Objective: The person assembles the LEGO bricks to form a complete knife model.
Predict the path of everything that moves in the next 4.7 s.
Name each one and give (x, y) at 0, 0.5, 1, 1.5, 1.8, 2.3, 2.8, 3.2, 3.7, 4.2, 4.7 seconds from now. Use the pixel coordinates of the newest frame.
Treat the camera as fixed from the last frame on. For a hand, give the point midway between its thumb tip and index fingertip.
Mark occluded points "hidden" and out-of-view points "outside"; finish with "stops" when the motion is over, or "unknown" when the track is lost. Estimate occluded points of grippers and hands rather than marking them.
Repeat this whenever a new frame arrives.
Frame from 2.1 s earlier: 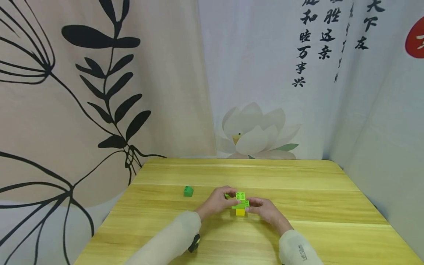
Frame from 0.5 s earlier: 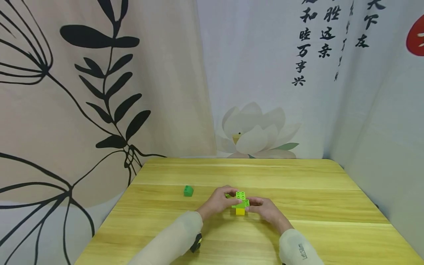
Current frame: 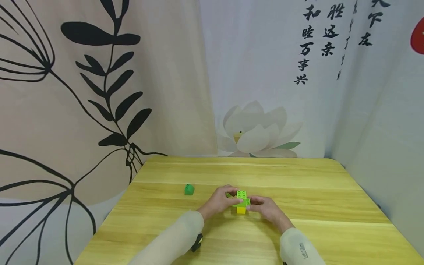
left hand: (238, 196) (238, 196) (237, 198) (238, 198) (238, 195) (240, 194) (241, 195) (241, 195) (240, 194) (232, 182) (225, 179)

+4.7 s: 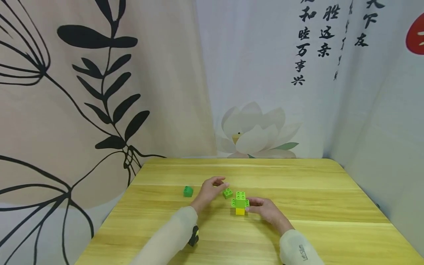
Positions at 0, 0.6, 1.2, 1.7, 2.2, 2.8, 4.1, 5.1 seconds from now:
small lime green LEGO brick: (228, 194) (228, 194) (227, 192) (228, 192) (225, 189) (224, 182) (238, 186) (240, 190)
left hand: (223, 180) (220, 186) (222, 191) (223, 192) (221, 190) (219, 182) (234, 187) (236, 191)

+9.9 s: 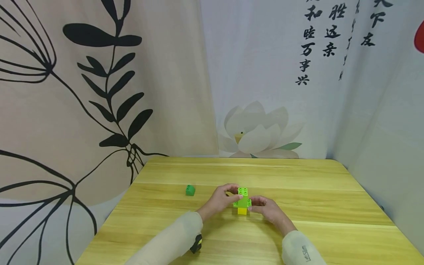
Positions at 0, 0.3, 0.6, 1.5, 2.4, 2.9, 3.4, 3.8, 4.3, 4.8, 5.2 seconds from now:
dark green curved LEGO brick: (190, 190) (190, 190) (190, 190) (190, 190) (190, 190) (190, 190) (191, 190) (191, 190) (191, 186) (201, 178) (211, 178)
left hand: (238, 192) (238, 191) (238, 192) (228, 187) (186, 179) (183, 185) (185, 187) (186, 188) (187, 184) (196, 176) (205, 176)

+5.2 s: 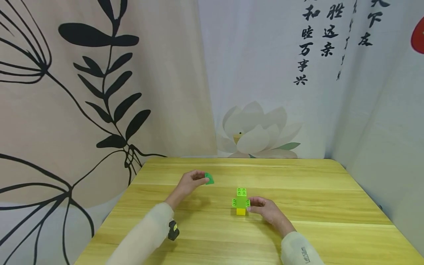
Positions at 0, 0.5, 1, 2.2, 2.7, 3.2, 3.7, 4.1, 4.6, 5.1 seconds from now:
dark green curved LEGO brick: (209, 179) (219, 178) (229, 178) (241, 186) stops
left hand: (204, 177) (214, 176) (224, 177) (236, 186) (237, 188) stops

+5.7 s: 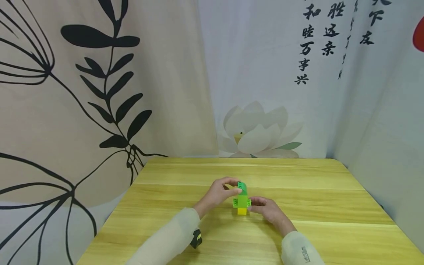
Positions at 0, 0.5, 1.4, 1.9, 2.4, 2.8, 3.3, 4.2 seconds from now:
small lime green LEGO brick: (243, 197) (243, 197) (243, 197) (243, 197) (243, 194) (242, 192) (242, 190) (240, 187)
dark green curved LEGO brick: (242, 188) (242, 189) (242, 189) (243, 189) (241, 186) (241, 183) (241, 182) (239, 180)

